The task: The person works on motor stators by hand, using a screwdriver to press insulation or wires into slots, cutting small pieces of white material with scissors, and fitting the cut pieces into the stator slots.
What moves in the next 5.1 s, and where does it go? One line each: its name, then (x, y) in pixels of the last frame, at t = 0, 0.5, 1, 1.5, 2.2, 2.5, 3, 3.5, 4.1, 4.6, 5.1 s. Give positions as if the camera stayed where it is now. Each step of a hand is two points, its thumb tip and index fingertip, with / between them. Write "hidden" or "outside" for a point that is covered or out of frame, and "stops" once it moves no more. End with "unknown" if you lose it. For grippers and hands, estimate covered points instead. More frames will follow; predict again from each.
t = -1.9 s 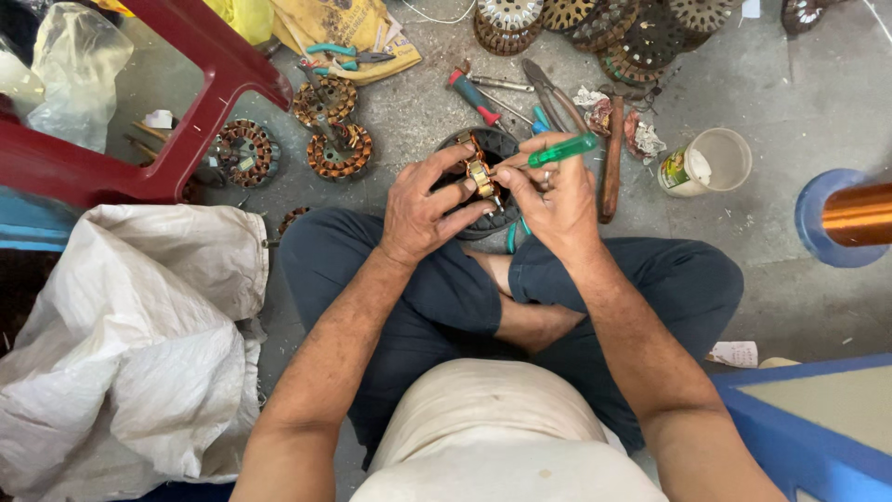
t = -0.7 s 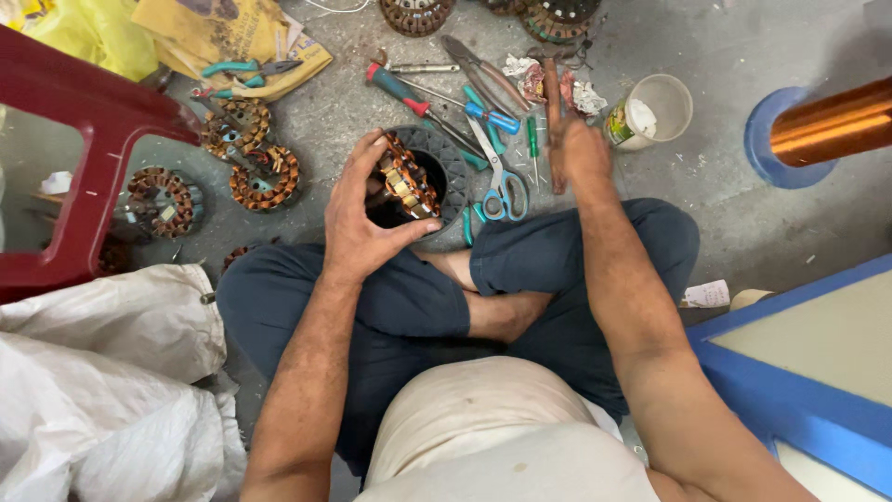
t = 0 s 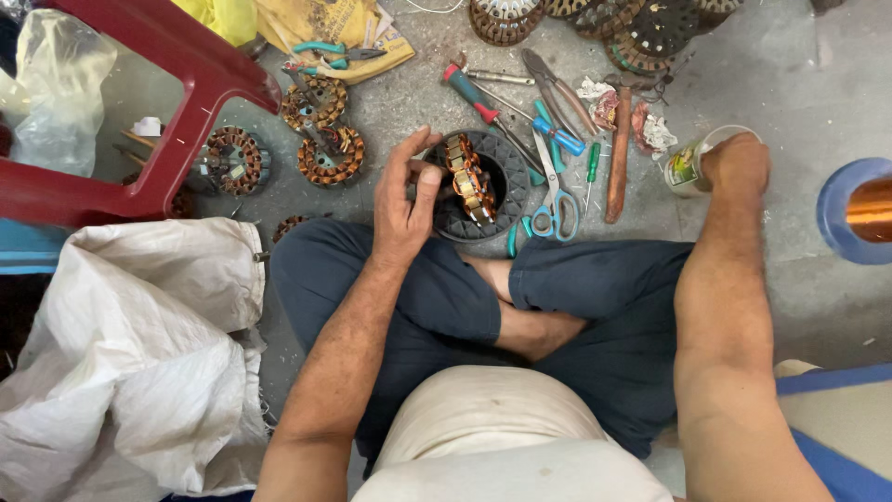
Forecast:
blue-handled scissors: (552, 192) (552, 192) (552, 192) (552, 183) (559, 246) (530, 277) (530, 286) (553, 234) (531, 227) stops
small white insulation piece: hidden hidden (535, 240) (510, 251) (506, 222) (513, 215) (515, 217) (511, 221) (501, 247) (510, 269) (511, 275)
left hand: (437, 169)/(423, 128) (423, 166)/(413, 135) (519, 257)/(523, 238) (498, 251)/(504, 237) (506, 227)/(504, 206) (510, 220)/(510, 201) (515, 223)/(514, 205) (510, 228)/(510, 211) (496, 253)/(495, 235) (501, 271)/(505, 259) (503, 282)/(505, 273)
right hand: (704, 156)/(725, 152) (729, 133)/(738, 140) (539, 246)/(550, 218) (553, 212)/(570, 192) (548, 293)/(558, 222) (526, 339)/(534, 262) (521, 341)/(535, 265) (535, 251)/(558, 194) (537, 236)/(529, 217) (518, 269)/(521, 259) (521, 281)/(519, 265)

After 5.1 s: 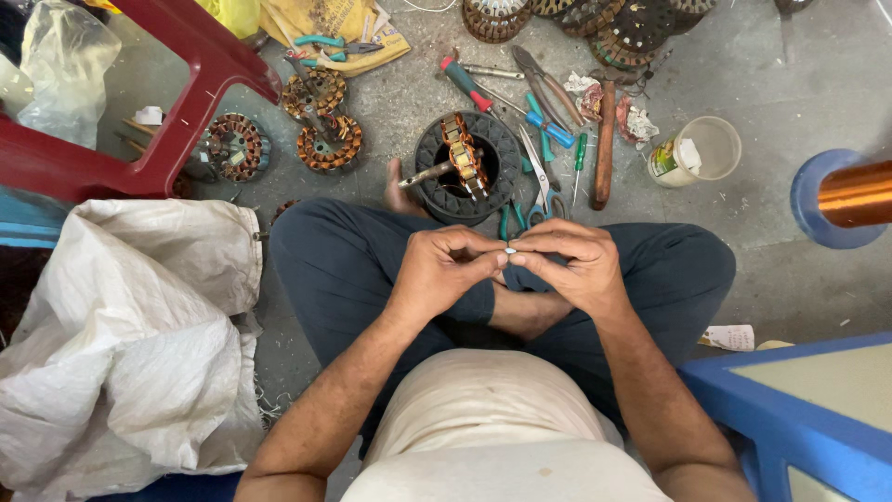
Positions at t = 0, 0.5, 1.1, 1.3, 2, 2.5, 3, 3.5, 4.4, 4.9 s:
copper-wound stator with shaft: (463, 155) (463, 155) (463, 155) (463, 155) (463, 155) (461, 164) (456, 162) (455, 162) (444, 159) (448, 155)
small white insulation piece: (509, 251) (507, 247) (509, 252) (505, 251) (492, 223) (482, 172) (473, 173) (469, 174) (475, 174) (475, 167)
left hand: (501, 257)/(503, 249) (501, 257)/(504, 247) (502, 259)/(505, 251) (500, 257)/(501, 249) (484, 233)/(487, 219) (463, 192)/(455, 132) (465, 190)/(459, 136) (460, 181)/(459, 139) (463, 189)/(458, 134) (467, 189)/(448, 131)
right hand: (518, 257)/(517, 242) (515, 253)/(516, 237) (519, 255)/(521, 244) (516, 259)/(516, 246) (500, 236)/(493, 215) (489, 184)/(490, 166) (485, 184)/(486, 174) (488, 188)/(482, 174) (491, 184)/(486, 166) (496, 172)/(490, 154)

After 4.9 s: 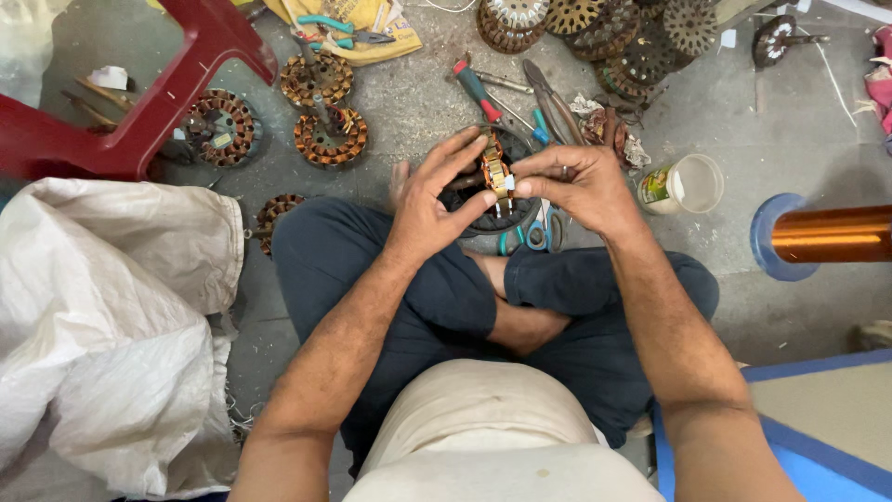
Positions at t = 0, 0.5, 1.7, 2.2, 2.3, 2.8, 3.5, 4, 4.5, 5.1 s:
left hand: (493, 203)/(483, 142) (494, 203)/(487, 183) (490, 203)/(487, 182) (489, 209)/(484, 180) (494, 204)/(483, 162) (509, 220)/(509, 186) (501, 212)/(503, 179) (506, 211)/(504, 178) (507, 210)/(506, 178) (503, 206)/(498, 178)
right hand: (522, 188)/(517, 169) (516, 190)/(514, 178) (517, 193)/(515, 180) (537, 190)/(535, 179) (566, 174)/(567, 165) (569, 201)/(586, 184) (531, 188)/(546, 173) (523, 182)/(551, 169) (519, 187)/(557, 181) (517, 184)/(551, 177)

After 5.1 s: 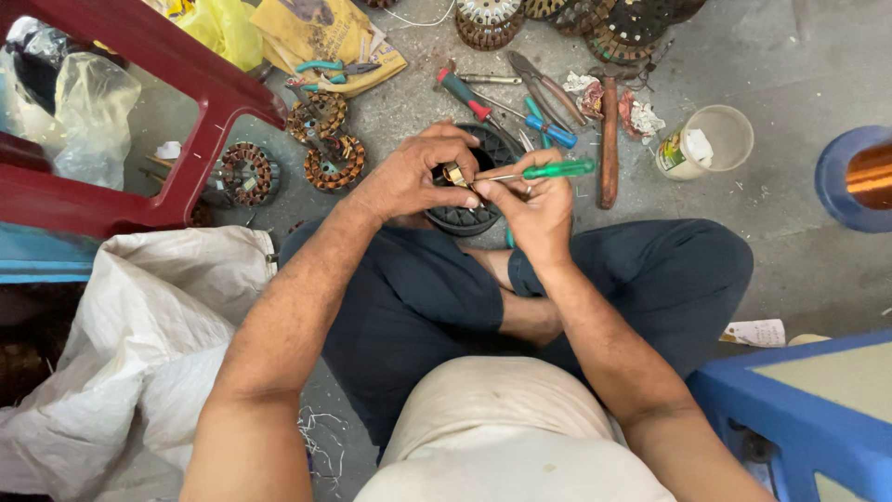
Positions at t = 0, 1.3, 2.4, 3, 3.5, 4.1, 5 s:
copper-wound stator with shaft: (456, 172) (445, 169) (449, 191) stops
small green screwdriver: (544, 170) (525, 170) (537, 161) (538, 176) (558, 185) (517, 162) (515, 157)
left hand: (473, 207)/(463, 181) (458, 189)/(430, 148) (454, 218)/(452, 179) (458, 220)/(459, 185) (445, 205)/(464, 167) (434, 197)/(448, 170) (441, 204)/(451, 167)
right hand: (485, 184)/(516, 171) (475, 181)/(495, 169) (488, 181)/(511, 165) (484, 187)/(513, 171) (501, 175)/(510, 171) (464, 191)/(465, 176) (465, 185)/(465, 173)

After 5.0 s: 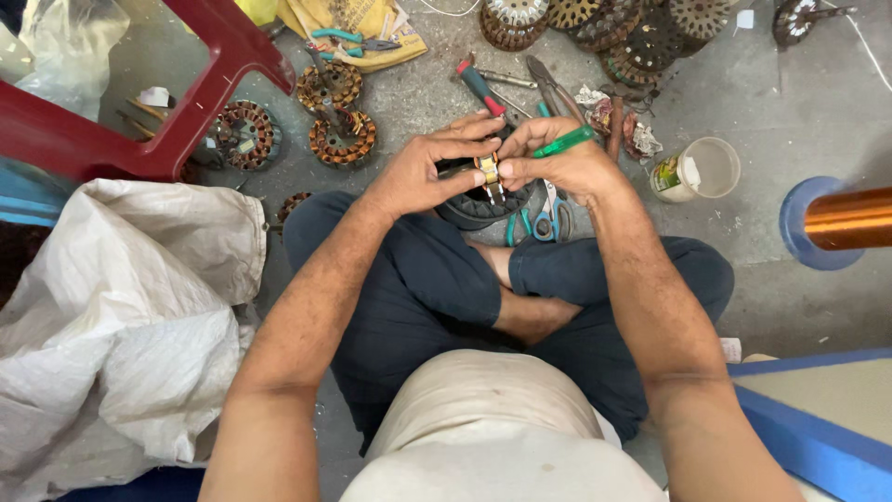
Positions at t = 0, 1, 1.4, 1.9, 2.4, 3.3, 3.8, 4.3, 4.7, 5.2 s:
copper-wound stator with shaft: (488, 167) (483, 158) (483, 161) (481, 162) (482, 161) (482, 164) (485, 160) (479, 152) (468, 149) (483, 157)
small green screwdriver: (552, 148) (604, 193) (586, 191) (547, 201) (537, 208) (569, 186) (567, 181) (505, 164) (467, 142) (543, 143)
left hand: (481, 181)/(498, 145) (504, 207)/(470, 95) (491, 216)/(479, 118) (475, 188)/(480, 121) (476, 189)/(483, 124) (476, 188)/(484, 126) (479, 187)/(480, 121) (491, 201)/(466, 134) (487, 191)/(454, 134) (488, 199)/(469, 166)
right hand: (503, 166)/(502, 156) (560, 197)/(574, 184) (540, 187)/(563, 175) (506, 191)/(528, 182) (502, 188)/(526, 184) (517, 182)/(545, 175) (518, 176)/(543, 167) (477, 166)/(488, 150) (476, 154)/(471, 136) (505, 151)/(524, 135)

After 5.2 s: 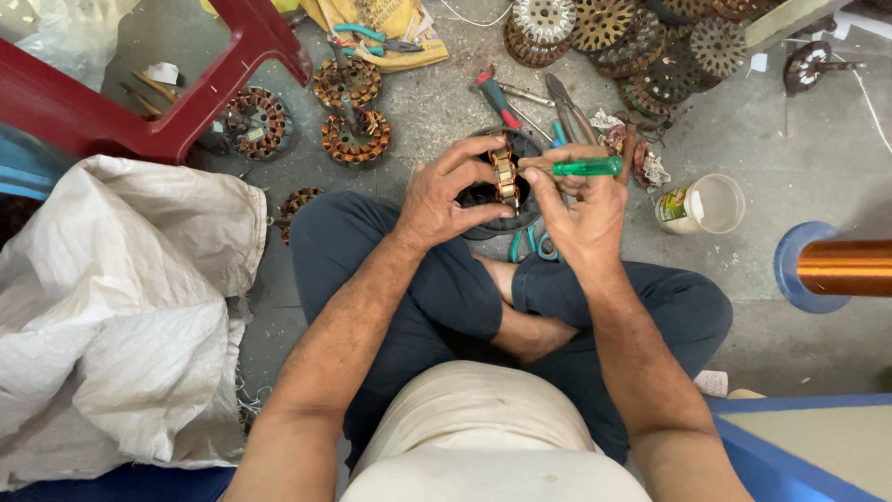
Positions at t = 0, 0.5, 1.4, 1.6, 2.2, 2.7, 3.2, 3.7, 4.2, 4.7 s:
small green screwdriver: (574, 167) (567, 191) (567, 187) (584, 173) (589, 199) stops
blue-handled scissors: (546, 243) (546, 243) (546, 243) (546, 243) (546, 243) (546, 243) (546, 243) (546, 243) (546, 243) (557, 197)
left hand: (509, 217)/(493, 182) (513, 214)/(511, 181) (510, 213)/(503, 186) (511, 212)/(498, 185) (462, 142)/(463, 133) (456, 132)/(452, 126) (449, 132)/(445, 127) (481, 199)/(475, 188) (518, 254)/(518, 247) (525, 273)/(528, 257)
right hand: (533, 171)/(554, 157) (524, 183)/(541, 180) (523, 182)/(542, 174) (537, 174)/(561, 162) (651, 194)/(655, 188) (681, 206)/(692, 198) (696, 195)/(714, 194) (691, 202)/(697, 188) (555, 249)/(550, 232) (540, 237)/(559, 219)

